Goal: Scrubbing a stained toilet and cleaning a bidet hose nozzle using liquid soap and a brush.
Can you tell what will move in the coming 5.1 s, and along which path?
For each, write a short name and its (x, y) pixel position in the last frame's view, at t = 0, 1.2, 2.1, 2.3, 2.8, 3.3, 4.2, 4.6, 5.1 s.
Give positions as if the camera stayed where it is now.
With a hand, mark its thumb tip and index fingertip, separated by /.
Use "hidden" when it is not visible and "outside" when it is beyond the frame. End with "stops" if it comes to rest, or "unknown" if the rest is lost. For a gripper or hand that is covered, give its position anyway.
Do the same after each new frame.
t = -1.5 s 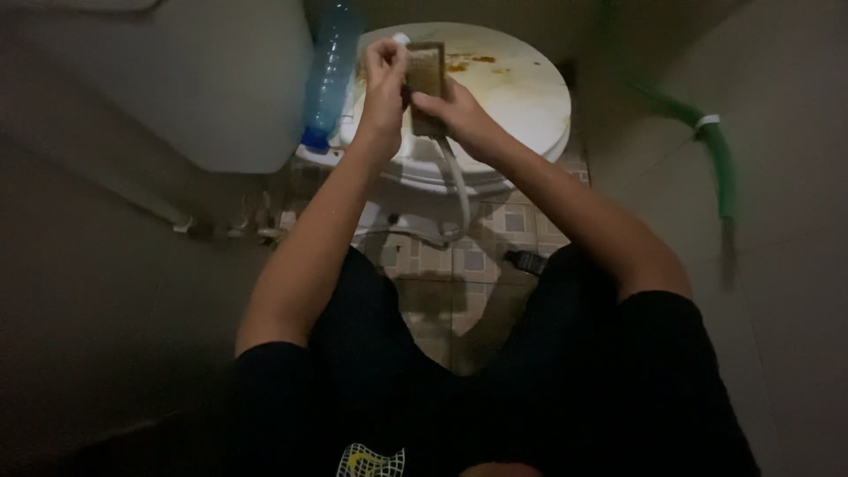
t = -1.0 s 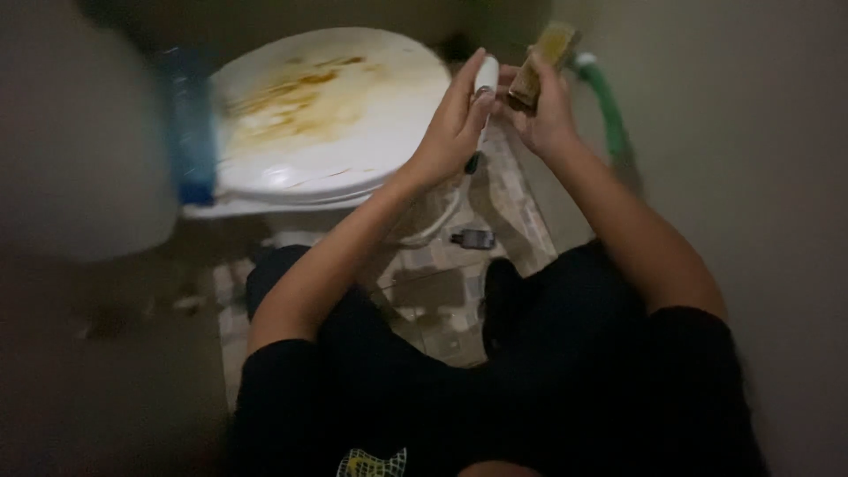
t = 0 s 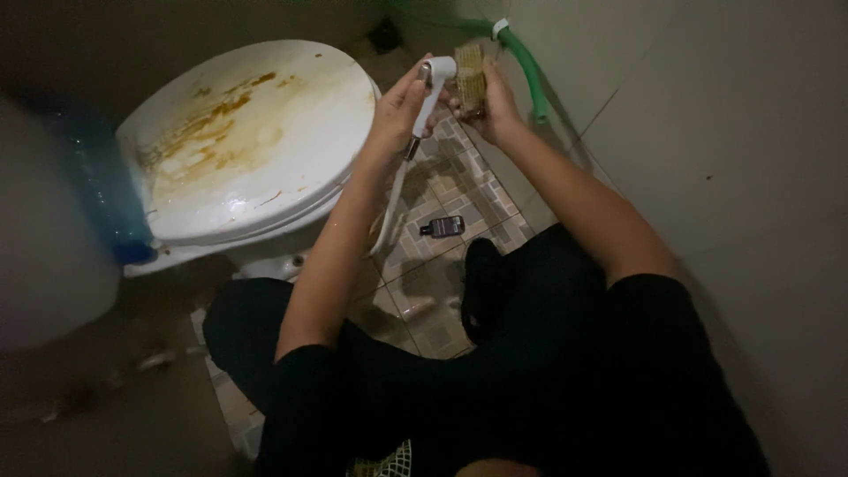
white bidet sprayer with hose: (431, 93) (413, 100) (395, 87) (397, 89) (401, 91) (401, 90) (401, 92) (402, 93) (409, 102)
wooden scrub brush: (470, 81) (440, 95) (428, 73) (435, 65) (439, 77) (435, 60) (434, 74) (433, 66) (442, 95)
left hand: (423, 81)/(432, 57) (405, 86)/(410, 62) (384, 77)/(387, 52) (385, 76)/(389, 51) (388, 79)/(392, 55) (387, 77)/(392, 52) (394, 78)/(395, 53) (394, 83)/(394, 57) (402, 84)/(406, 68)
right hand: (488, 59)/(464, 65) (425, 105)/(433, 79) (436, 62)/(447, 45) (445, 52)/(453, 40) (434, 75)/(442, 53) (442, 46)/(454, 29) (426, 73)/(429, 49) (447, 51)/(455, 40) (434, 57)/(441, 54)

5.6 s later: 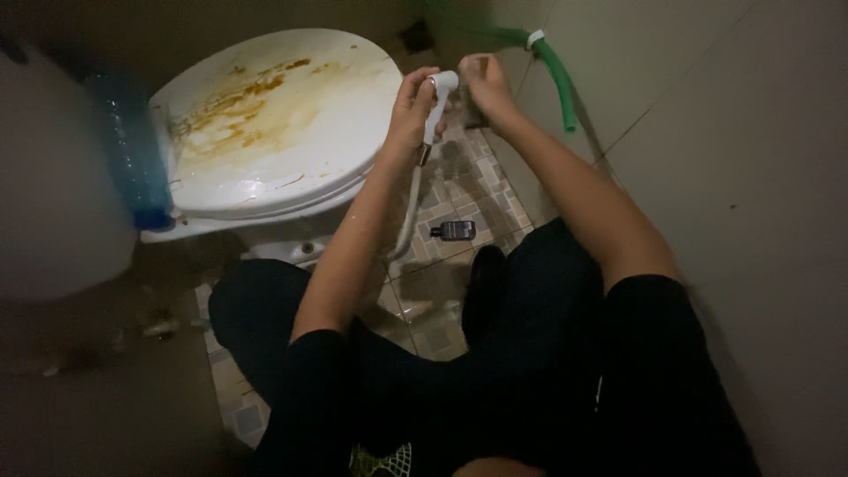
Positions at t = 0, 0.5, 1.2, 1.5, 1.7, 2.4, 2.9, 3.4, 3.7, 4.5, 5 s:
white bidet sprayer with hose: (437, 103) (431, 97) (431, 95) (432, 97) (433, 98) (434, 100) (429, 97) (430, 98) (432, 99) (437, 100) (396, 99)
wooden scrub brush: (470, 98) (467, 83) (461, 92) (466, 90) (465, 92) (469, 83) (461, 107) (475, 71) (472, 76) (470, 84) (431, 69)
left hand: (429, 81)/(438, 73) (422, 77)/(429, 65) (421, 76)/(429, 64) (422, 77)/(431, 66) (423, 79)/(429, 68) (424, 77)/(434, 68) (419, 74)/(430, 65) (421, 76)/(432, 68) (423, 76)/(434, 69) (427, 77)/(438, 69) (366, 65)/(399, 64)
right hand: (465, 61)/(468, 58) (461, 103)/(469, 52) (459, 94)/(464, 60) (465, 87)/(466, 68) (467, 86)/(473, 67) (471, 80)/(476, 64) (458, 106)/(456, 83) (473, 69)/(477, 62) (471, 72)/(476, 64) (472, 69)/(489, 60) (433, 75)/(435, 31)

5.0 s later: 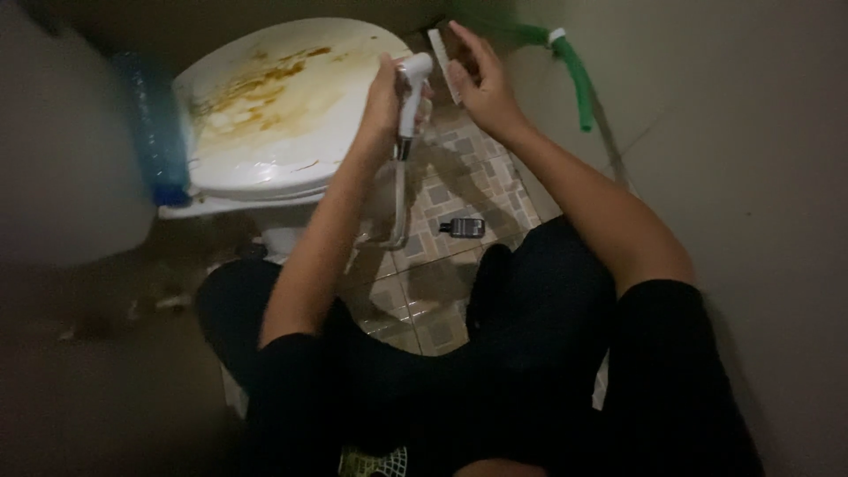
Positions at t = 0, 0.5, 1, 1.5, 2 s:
white bidet sprayer with hose: (412, 91) (249, 115) (205, 141) (208, 138) (231, 132)
wooden scrub brush: (448, 64) (339, 79) (249, 132) (269, 100) (284, 127)
left hand: (384, 57)/(417, 57) (198, 72)/(254, 86) (157, 110)/(208, 119) (167, 109)/(208, 115) (202, 103)/(227, 112)
right hand: (450, 69)/(454, 26) (345, 70)/(332, 57) (260, 153)/(237, 123) (270, 113)/(258, 101) (303, 148)/(279, 121)

